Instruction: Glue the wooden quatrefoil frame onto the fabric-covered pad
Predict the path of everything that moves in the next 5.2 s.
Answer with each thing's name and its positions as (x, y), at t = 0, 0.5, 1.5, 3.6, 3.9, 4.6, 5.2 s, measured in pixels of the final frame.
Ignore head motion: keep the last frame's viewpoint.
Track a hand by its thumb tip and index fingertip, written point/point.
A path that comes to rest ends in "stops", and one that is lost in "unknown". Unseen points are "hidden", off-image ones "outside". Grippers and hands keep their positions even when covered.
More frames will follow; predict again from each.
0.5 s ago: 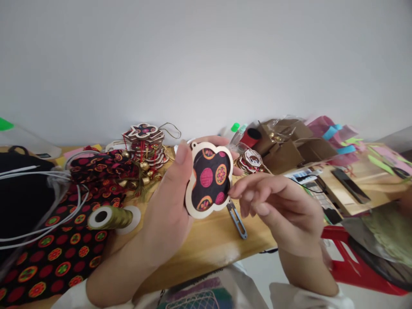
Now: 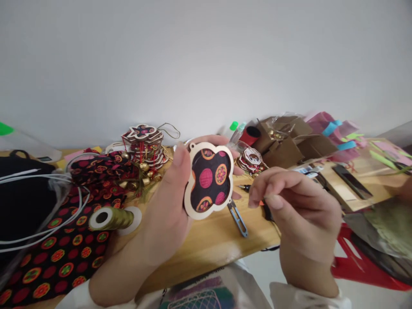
wooden quatrefoil frame with patterned fabric pad: (209, 179) (213, 178) (131, 143) (100, 138) (96, 136) (146, 149) (184, 172)
left hand: (184, 134)/(218, 143) (197, 139)/(230, 147) (91, 111)/(144, 110) (7, 104)/(84, 103) outside/(74, 103) (88, 91)/(166, 107) unknown

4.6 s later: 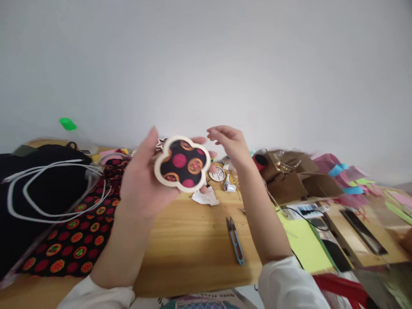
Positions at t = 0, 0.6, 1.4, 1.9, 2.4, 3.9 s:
wooden quatrefoil frame with patterned fabric pad: (182, 164) (212, 186) (205, 189) (207, 190) (207, 190) (208, 194)
left hand: (159, 123)/(202, 138) (193, 143)/(256, 167) (188, 146)/(228, 155) (198, 150)/(233, 147) (197, 154)/(232, 156) (199, 157)/(226, 164)
right hand: (210, 132)/(201, 135) (229, 167)/(222, 165) (230, 181)/(225, 174) (226, 182)/(218, 176) (224, 183)/(218, 172) (225, 177)/(226, 173)

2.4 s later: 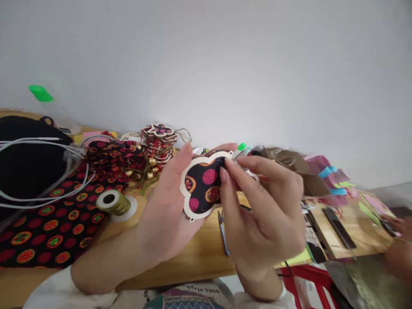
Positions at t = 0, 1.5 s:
left hand: (199, 140)/(242, 147) (201, 145)/(236, 155)
right hand: (227, 177)/(222, 164) (229, 170)/(232, 166)

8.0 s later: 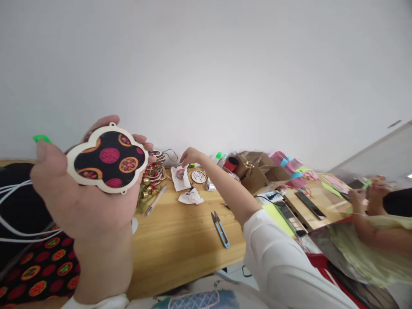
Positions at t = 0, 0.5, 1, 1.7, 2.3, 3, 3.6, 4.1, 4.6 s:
wooden quatrefoil frame with patterned fabric pad: (108, 159) (109, 161) (127, 153) (141, 147) (175, 154) (225, 156) (205, 235) (167, 244) (158, 234)
left hand: (19, 135)/(99, 135) (27, 137)/(96, 136) unknown
right hand: (176, 160)/(178, 160) (177, 158)/(179, 158) (173, 153)/(175, 155) (190, 137)/(179, 151) (190, 144)/(182, 137) (217, 165)/(222, 143) (192, 260)/(202, 214) (297, 224)/(299, 224) (282, 212)/(291, 206)

